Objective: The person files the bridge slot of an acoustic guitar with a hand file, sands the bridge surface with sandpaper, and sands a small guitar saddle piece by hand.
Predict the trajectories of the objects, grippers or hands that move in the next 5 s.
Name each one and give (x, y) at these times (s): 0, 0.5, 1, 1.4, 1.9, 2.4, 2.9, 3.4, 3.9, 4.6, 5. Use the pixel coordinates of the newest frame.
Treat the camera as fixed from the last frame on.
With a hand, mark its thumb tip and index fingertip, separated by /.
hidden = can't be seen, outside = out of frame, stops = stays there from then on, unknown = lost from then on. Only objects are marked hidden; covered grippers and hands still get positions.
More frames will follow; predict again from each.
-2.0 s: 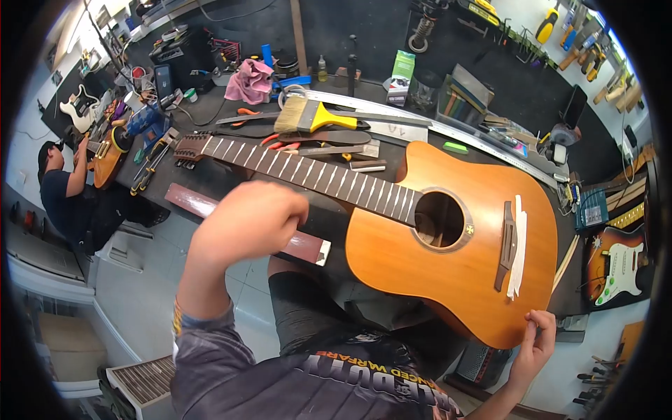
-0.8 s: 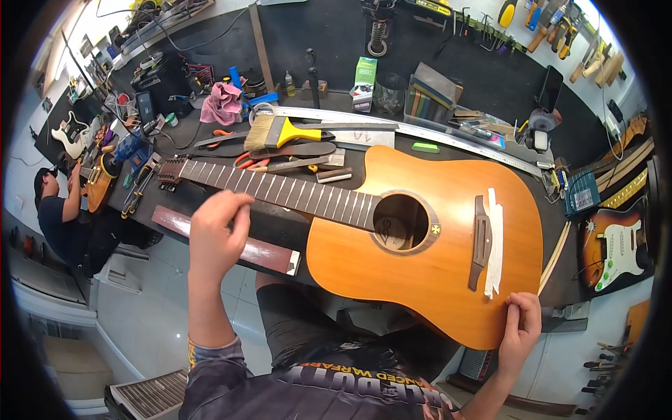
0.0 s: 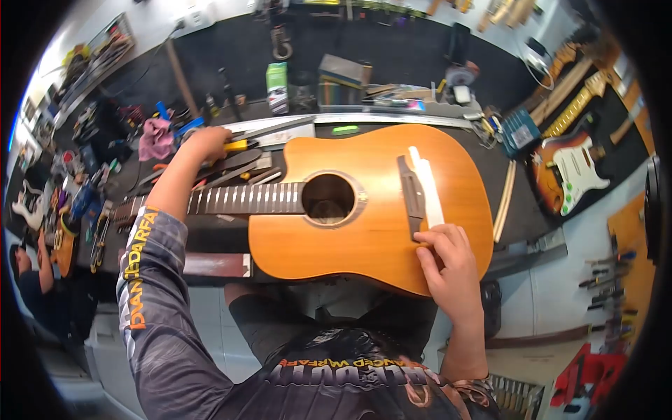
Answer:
yellow-handled paintbrush: (233, 145) (361, 118) (416, 164) (412, 120) (326, 113) (243, 145) (244, 152) (248, 153) (249, 152) (252, 151) (259, 150)
left hand: (218, 153)/(227, 142) (360, 120)/(371, 97) (417, 145)/(418, 129) (413, 117)/(417, 103) (335, 136)/(351, 114) (270, 173)/(272, 158) (267, 175)/(275, 160) (264, 166)/(272, 155) (262, 167)/(273, 155) (265, 166)/(277, 152) (272, 162)/(281, 150)
right hand: (421, 251)/(421, 238) (411, 258)/(414, 228) (414, 259)/(410, 232) (415, 258)/(409, 232) (440, 249)/(435, 221) (445, 210)/(436, 188) (434, 195)/(421, 183) (424, 186)/(419, 180) (439, 164)/(431, 156) (434, 169)/(440, 163) (427, 190)/(419, 183)

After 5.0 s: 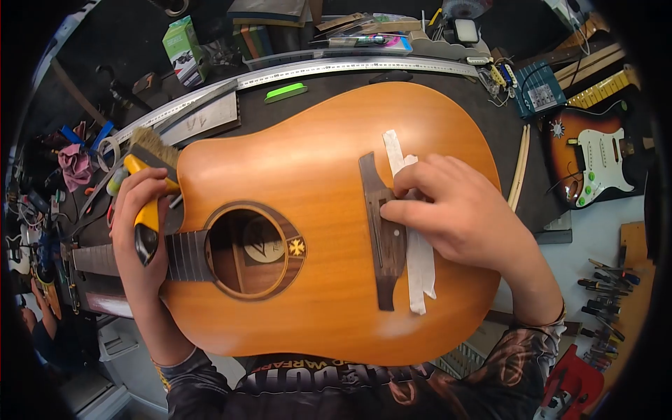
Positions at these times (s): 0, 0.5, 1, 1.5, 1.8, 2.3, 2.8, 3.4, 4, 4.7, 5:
yellow-handled paintbrush: (149, 176) (65, 193) (116, 170) (115, 185) (115, 185) (115, 185) (103, 181) (110, 189) stops
small grey sanding block: hidden (178, 193) (178, 193) (178, 193) (179, 188) (181, 179) (179, 196) (179, 196) (189, 186) (118, 185) (256, 400)
thin dark sandpaper strip: hidden hidden hidden hidden hidden hidden hidden hidden hidden (112, 202) (234, 408)
left hand: (160, 203)/(163, 185) (80, 219)/(70, 204) (115, 184)/(121, 164) (135, 200)/(137, 190) (184, 204)/(179, 187) (168, 188)/(167, 181) (131, 171)/(128, 172) (150, 202)/(148, 192) (184, 211)/(180, 194) (122, 227)/(118, 218) (247, 416)/(234, 404)
right hand: (413, 220)/(399, 215) (427, 209)/(396, 213) (422, 327)/(415, 321) (411, 330)/(404, 324) (408, 332)/(404, 325) (411, 328)/(407, 324) (414, 326)/(410, 323) (414, 324)/(410, 321) (414, 325)/(409, 322) (415, 341)/(410, 343) outside/(247, 415)

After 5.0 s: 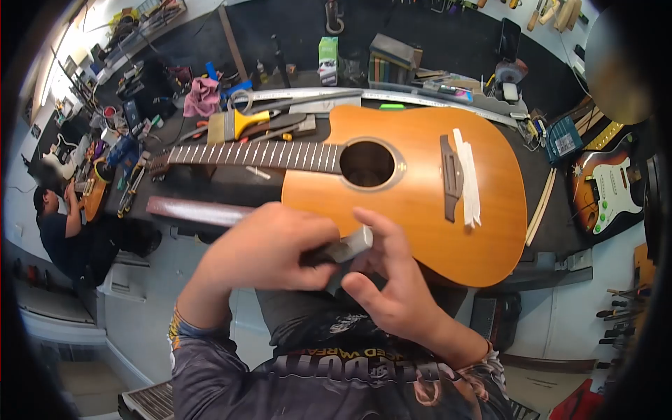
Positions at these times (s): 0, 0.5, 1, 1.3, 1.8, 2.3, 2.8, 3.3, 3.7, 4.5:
small grey sanding block: (350, 246) (384, 312) (374, 307) (365, 315) (371, 308) (388, 303) (515, 140) (442, 109) stops
thin dark sandpaper strip: (320, 255) (349, 319) (337, 321) (350, 322) (354, 323) (367, 294) (461, 185) (460, 174) (459, 193) hidden
left hand: (325, 271)/(325, 248) (338, 312)/(341, 310) (333, 320)/(336, 329) (343, 323)/(348, 328) (358, 326)/(362, 316) (364, 305)/(360, 281) (437, 184)/(457, 184) (434, 175)/(461, 173) (437, 189)/(455, 188) (438, 167)/(453, 168)
right hand: (349, 271)/(351, 234) (389, 296)/(373, 298) (370, 317)/(359, 301) (372, 308)/(355, 298) (370, 312)/(367, 293) (394, 303)/(396, 287) (506, 142)/(500, 135) (441, 114)/(440, 108) (445, 114)/(445, 115) (448, 113)/(447, 114)

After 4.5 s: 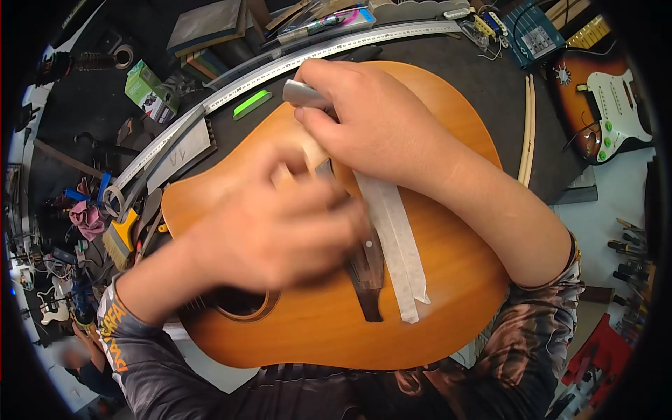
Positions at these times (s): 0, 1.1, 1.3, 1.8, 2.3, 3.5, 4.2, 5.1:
left hand: (329, 243)/(356, 236) (326, 268)/(352, 268) (308, 240)/(345, 232) (292, 217)/(321, 192) (296, 209)/(322, 192) (298, 214)/(326, 196) (294, 210)/(309, 203) (274, 208)/(308, 177)

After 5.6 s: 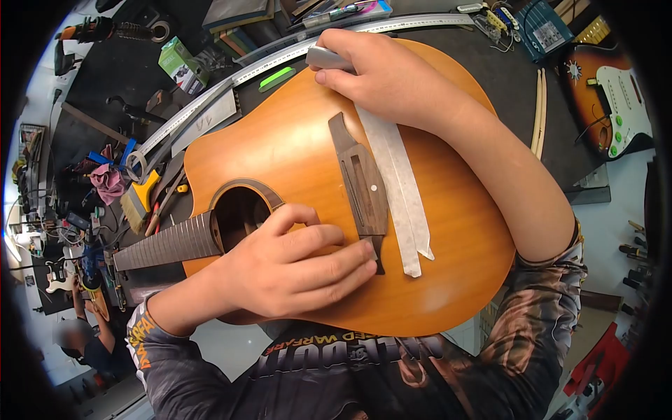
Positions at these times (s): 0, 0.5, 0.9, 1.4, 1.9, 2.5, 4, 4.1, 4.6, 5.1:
small grey sanding block: (328, 59) (328, 61) (326, 64) (326, 65) (327, 61) (330, 60) (325, 39) (330, 35) (314, 388) (302, 388)
thin dark sandpaper strip: (373, 252) (376, 257) (376, 250) (374, 252) (377, 260) (366, 252) (259, 264) (239, 280) (277, 381) (295, 395)
left hand: (338, 277)/(365, 262) (345, 283)/(363, 266) (343, 267)/(364, 252) (339, 261)/(356, 249) (343, 273)/(359, 263) (333, 260)/(349, 251) (251, 270)/(250, 232) (233, 291)/(226, 255) (287, 385)/(271, 370) (286, 397)/(290, 389)
right hand: (318, 76)/(326, 63) (320, 78)/(328, 66) (320, 80)/(326, 69) (322, 82)/(329, 68) (321, 79)/(327, 61) (322, 78)/(328, 64) (319, 44)/(320, 58) (322, 40)/(321, 55) (291, 393)/(298, 379) (287, 390)/(293, 385)

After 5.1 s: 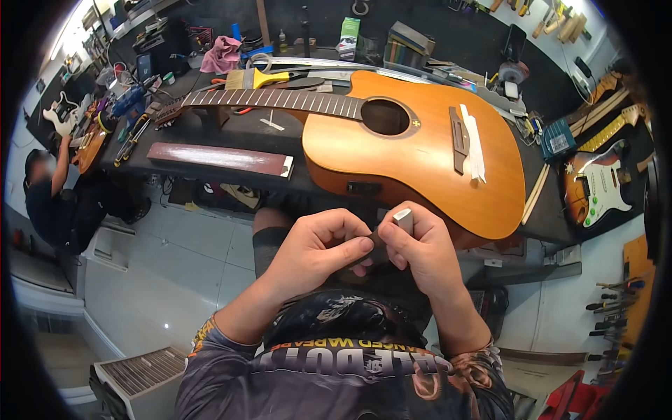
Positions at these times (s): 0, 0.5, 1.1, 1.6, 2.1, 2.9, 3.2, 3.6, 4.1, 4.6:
small grey sanding block: (403, 219) (402, 239) (402, 229) (404, 229) (400, 227) (386, 231) (389, 229) (389, 230) (393, 228) (379, 226)
thin dark sandpaper strip: (376, 244) (375, 227) (373, 222) (374, 220) (372, 220) (364, 226) (367, 223) (367, 227) (367, 226) (363, 222)
left hand: (366, 242)/(368, 240) (369, 235)/(370, 232) (370, 225)/(369, 221) (370, 223)/(370, 220) (367, 222)/(367, 222) (360, 226)/(356, 225) (361, 224)/(357, 225) (363, 223)/(360, 225) (364, 225)/(363, 226) (361, 223)/(360, 220)
right hand: (379, 226)/(382, 228) (377, 236)/(383, 220) (377, 229)/(374, 224) (379, 224)/(374, 218) (376, 226)/(377, 222) (363, 230)/(369, 232) (366, 229)/(370, 228) (367, 232)/(371, 232) (370, 230)/(374, 229) (389, 222)/(375, 218)

